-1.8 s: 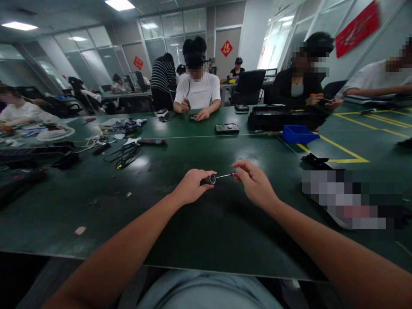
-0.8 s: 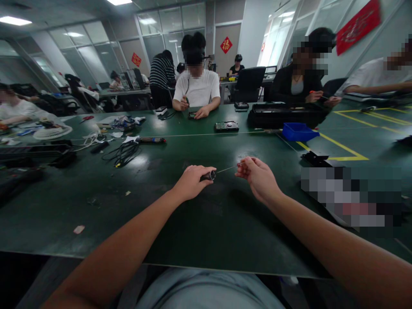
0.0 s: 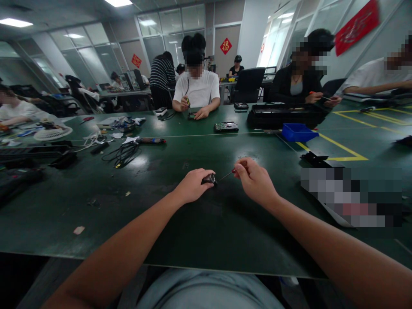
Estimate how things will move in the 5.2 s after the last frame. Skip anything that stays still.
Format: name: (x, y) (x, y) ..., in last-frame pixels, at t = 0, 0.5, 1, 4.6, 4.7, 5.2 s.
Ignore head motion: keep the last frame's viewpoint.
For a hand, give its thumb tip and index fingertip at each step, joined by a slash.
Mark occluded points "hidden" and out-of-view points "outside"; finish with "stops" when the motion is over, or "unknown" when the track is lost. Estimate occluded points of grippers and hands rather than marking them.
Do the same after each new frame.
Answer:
black cylindrical tool with silver-rimmed end: (209, 179) (200, 166) (214, 181) hidden (34, 184) (121, 159)
left hand: (213, 184)/(216, 175) (211, 164)/(208, 166) (219, 187)/(218, 181) unknown

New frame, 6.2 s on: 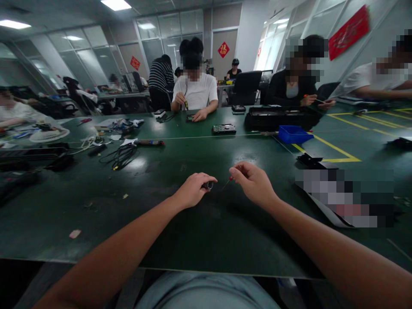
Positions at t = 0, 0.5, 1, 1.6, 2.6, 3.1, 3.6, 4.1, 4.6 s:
black cylindrical tool with silver-rimmed end: (207, 185) (203, 178) (202, 177) (203, 177) (205, 180) stops
small red-handled screwdriver: (230, 179) (229, 171) (228, 172) (226, 176) (227, 178) (229, 171) (233, 170) (231, 171) (230, 173)
left hand: (208, 189)/(217, 181) (208, 183)/(212, 172) (207, 182)/(210, 171) (208, 182)/(211, 171) (209, 185)/(213, 175) stops
right hand: (231, 169)/(232, 174) (234, 166)/(231, 165) (231, 170)/(230, 173) (227, 173)/(238, 184) (230, 175)/(224, 172) (234, 165)/(230, 168) (239, 159)/(235, 167) (235, 161)/(233, 167) (231, 166)/(233, 174)

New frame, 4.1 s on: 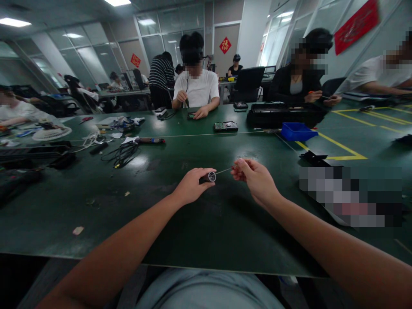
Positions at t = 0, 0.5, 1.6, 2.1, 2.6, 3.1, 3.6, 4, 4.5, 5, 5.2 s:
right hand: (237, 158)/(235, 165) (233, 163)/(235, 172) (234, 169)/(228, 164) (235, 165)/(232, 164) (241, 156)/(236, 165) (240, 159)/(235, 163) (235, 163)/(234, 169) (236, 164)/(231, 170) (233, 168)/(231, 165) (242, 157)/(239, 164) (244, 155)/(242, 162)

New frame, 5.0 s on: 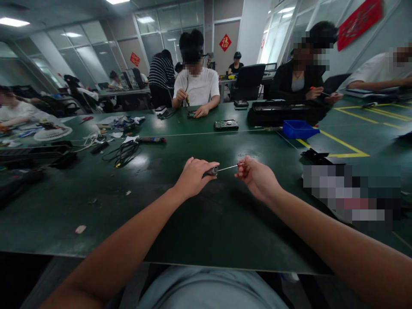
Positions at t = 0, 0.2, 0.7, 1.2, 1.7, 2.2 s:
left hand: (214, 177)/(219, 166) (213, 178)/(216, 168) (213, 181)/(216, 171) (211, 172)/(211, 162) (213, 171)/(212, 169) (217, 177)/(215, 175)

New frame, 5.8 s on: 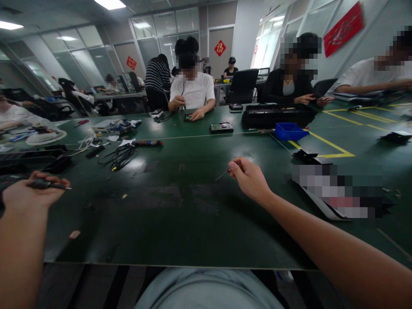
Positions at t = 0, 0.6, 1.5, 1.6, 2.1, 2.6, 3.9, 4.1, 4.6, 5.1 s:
black cylindrical tool with silver-rimmed end: (44, 184) (163, 164) (203, 177) stops
left hand: (35, 181)/(33, 178) (163, 161)/(166, 153) (206, 182)/(210, 173) stops
right hand: (230, 163)/(229, 168) (230, 163)/(228, 169) (232, 163)/(229, 164) (232, 163)/(228, 163) (230, 164)/(227, 164) (229, 170)/(224, 167) (235, 156)/(231, 163) (236, 155)/(233, 161) (233, 159)/(230, 162) (231, 161)/(229, 166)

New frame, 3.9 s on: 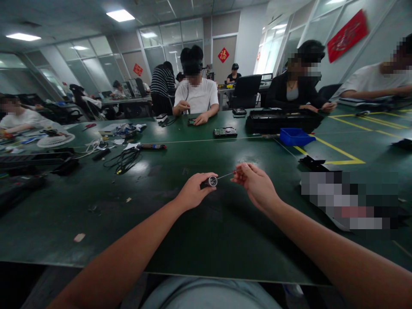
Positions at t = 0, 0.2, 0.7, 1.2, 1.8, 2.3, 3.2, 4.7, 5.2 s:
small red-handled screwdriver: (234, 172) (235, 172) (234, 172) (233, 174) (231, 178) (230, 179) (234, 176) stops
right hand: (241, 162)/(237, 169) (242, 161)/(239, 167) (239, 165)/(236, 168) (237, 167)/(235, 172) (236, 173)/(231, 176) (237, 174)/(232, 175) (240, 163)/(236, 171) (233, 175)/(229, 174) (234, 175)/(233, 172)

